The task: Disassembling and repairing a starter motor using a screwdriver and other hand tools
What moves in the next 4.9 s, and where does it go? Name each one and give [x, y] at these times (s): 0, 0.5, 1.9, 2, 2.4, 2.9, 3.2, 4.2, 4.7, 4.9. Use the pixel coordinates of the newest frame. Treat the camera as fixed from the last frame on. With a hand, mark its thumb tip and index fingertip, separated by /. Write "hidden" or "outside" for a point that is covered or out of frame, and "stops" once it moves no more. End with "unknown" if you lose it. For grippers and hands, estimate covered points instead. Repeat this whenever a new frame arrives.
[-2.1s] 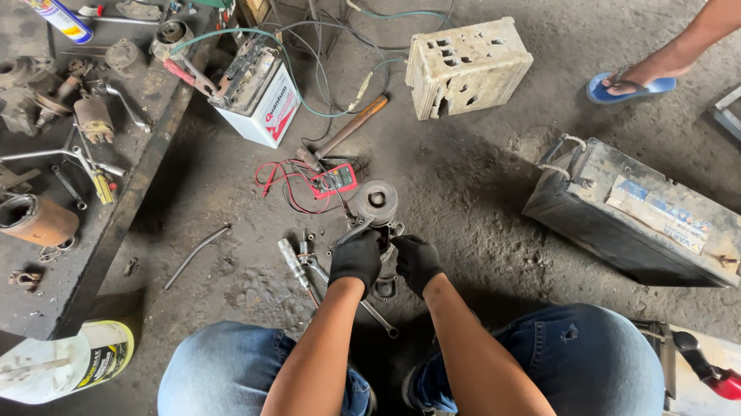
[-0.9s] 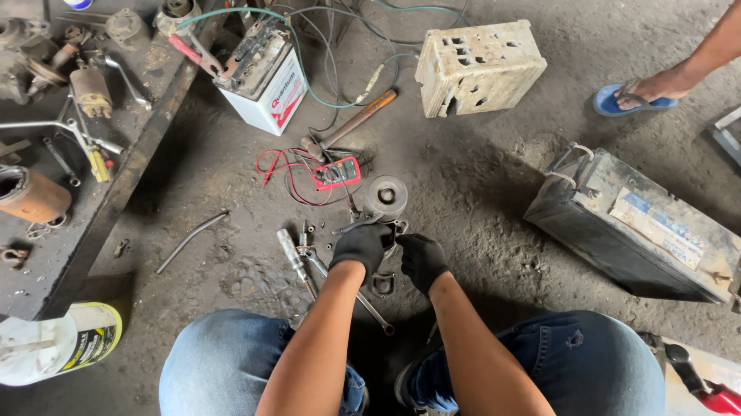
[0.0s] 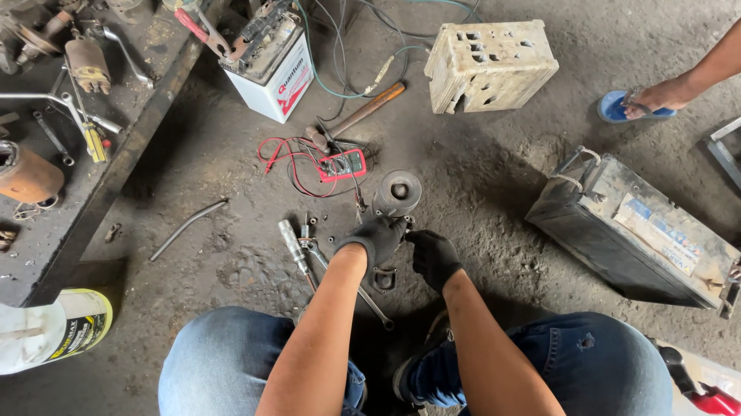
left hand: [413, 213]/[400, 226] [402, 237]/[393, 237] [401, 226]/[400, 241] [400, 227]/[401, 241] [397, 231]/[399, 240] [396, 233]/[397, 244] [391, 244]/[387, 243] [403, 231]/[402, 238] [397, 238]/[391, 242] [405, 225]/[402, 233]

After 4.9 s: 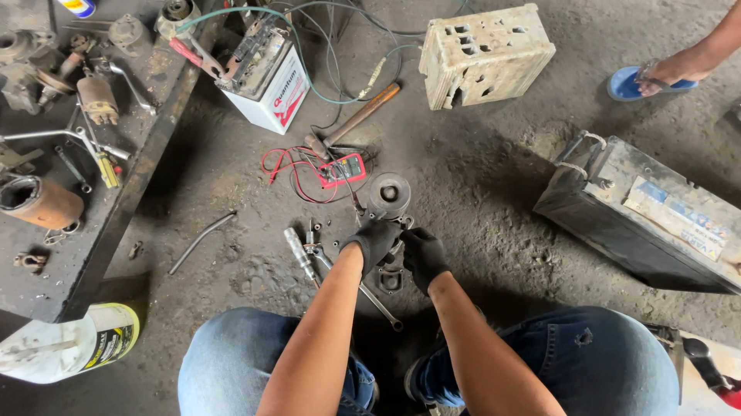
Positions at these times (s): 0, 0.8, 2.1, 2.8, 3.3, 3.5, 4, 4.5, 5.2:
left hand: [403, 226]/[402, 233] [402, 230]/[399, 240] [389, 235]/[387, 247] [377, 261]/[374, 246] [389, 248]/[379, 251] [387, 248]/[376, 252] [390, 232]/[396, 231] [392, 231]/[387, 239] [397, 239]/[393, 241]
right hand: [399, 233]/[399, 236] [401, 235]/[402, 239] [400, 236]/[399, 239] [400, 236]/[402, 235] [397, 237]/[399, 238] [397, 237]/[399, 237] [402, 236]/[403, 236] [400, 236]/[400, 237] [429, 239]/[430, 240]

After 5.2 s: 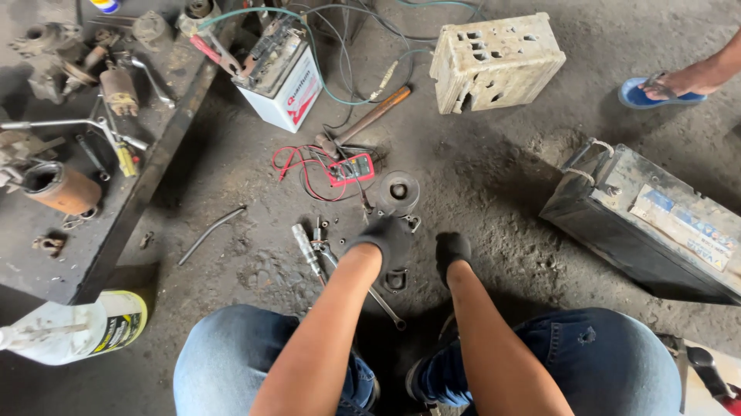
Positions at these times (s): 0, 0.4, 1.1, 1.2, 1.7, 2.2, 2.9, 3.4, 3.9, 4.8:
yellow-handled screwdriver: [122, 150] [122, 150] [122, 150] [122, 150] [120, 148] [280, 168] [456, 245] [440, 235] [440, 232] [451, 230]
left hand: [407, 235]/[403, 237] [324, 214]/[332, 213] [132, 152]/[134, 168] [116, 139]/[119, 160] [130, 161]/[120, 170] [276, 192]/[270, 206] [437, 266]/[416, 255] [433, 272]/[411, 253] [430, 274]/[409, 247] [435, 272]/[415, 237]
right hand: [437, 238]/[438, 240] [396, 286]/[395, 284] [308, 338]/[306, 340] unknown

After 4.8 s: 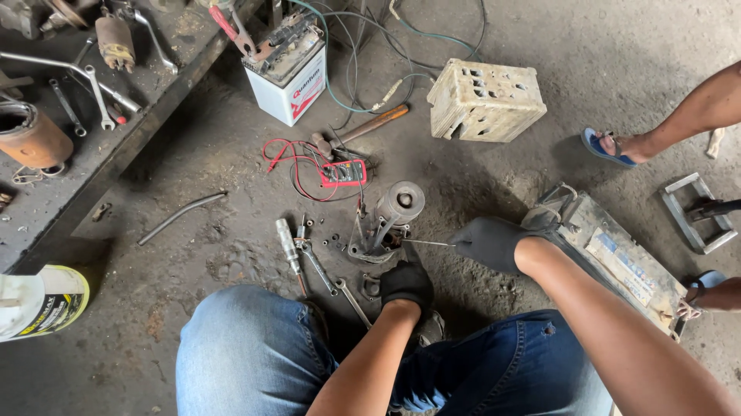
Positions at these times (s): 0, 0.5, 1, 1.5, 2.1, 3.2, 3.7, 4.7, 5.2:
yellow-handled screwdriver: [453, 245] [456, 246] [452, 249] [448, 228] hidden [460, 224] [445, 233] stops
left hand: [423, 284]/[407, 248] [421, 278]/[403, 251] [421, 272]/[403, 252] [402, 269]/[387, 256] [396, 252]/[385, 246] [401, 240]/[391, 236] [399, 238]/[390, 235] [410, 269]/[400, 247] [414, 236]/[412, 245]
right hand: [450, 246]/[449, 242] [452, 245]/[450, 239] [449, 252]/[449, 246] [445, 223]/[450, 216] [405, 211]/[396, 205] [485, 199]/[481, 188] [456, 213]/[452, 201] [442, 206]/[436, 198] [446, 212]/[442, 206]

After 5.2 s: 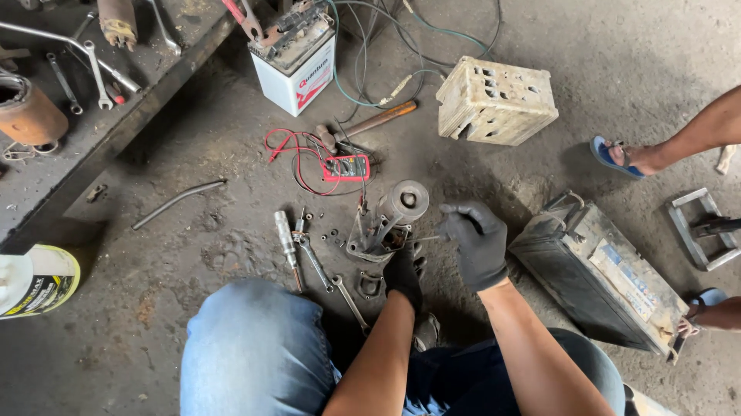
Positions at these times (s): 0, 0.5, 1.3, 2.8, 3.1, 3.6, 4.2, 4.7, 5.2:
yellow-handled screwdriver: [442, 237] [459, 248] [447, 255] [438, 262] [445, 266] [443, 267] [447, 268] [443, 262] [450, 261]
left hand: [415, 237]/[412, 245] [420, 255]/[417, 259] [423, 258]/[421, 251] [416, 245]/[422, 255] [417, 241]/[420, 253] [422, 246]/[421, 250] [419, 243]/[421, 246] [418, 243]/[420, 247] [417, 237]/[420, 244]
right hand: [450, 215]/[446, 209] [459, 244]/[458, 243] [455, 268]/[452, 259] [442, 275]/[450, 281] [450, 268]/[450, 274] [448, 273]/[446, 272] [455, 277]/[449, 267] [449, 266]/[446, 252] [456, 257]/[451, 245]

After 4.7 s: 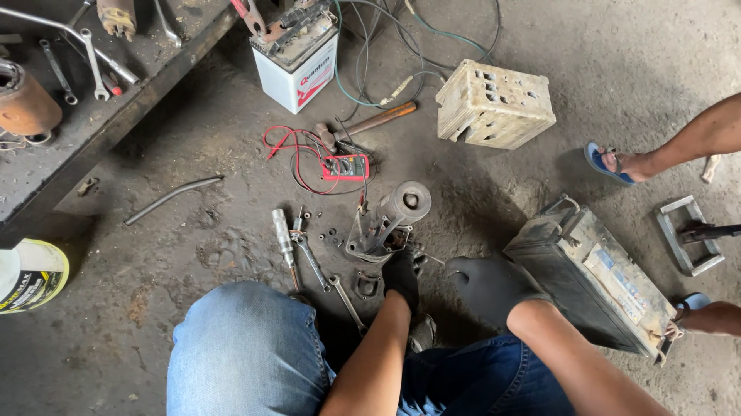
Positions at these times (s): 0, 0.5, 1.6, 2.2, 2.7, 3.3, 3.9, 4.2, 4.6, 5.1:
yellow-handled screwdriver: [446, 265] [451, 263] [440, 268] [440, 265] [442, 256] [445, 259] [427, 262] [427, 262] [437, 255] [453, 254]
right hand: [452, 269]/[448, 254] [458, 260]/[452, 247] [451, 277]/[436, 262] [446, 277]/[440, 270] [452, 272]/[448, 256] [454, 268]/[445, 254] [435, 275]/[440, 282] [441, 279]/[442, 283] [443, 270]/[451, 277] [458, 259]/[460, 265]

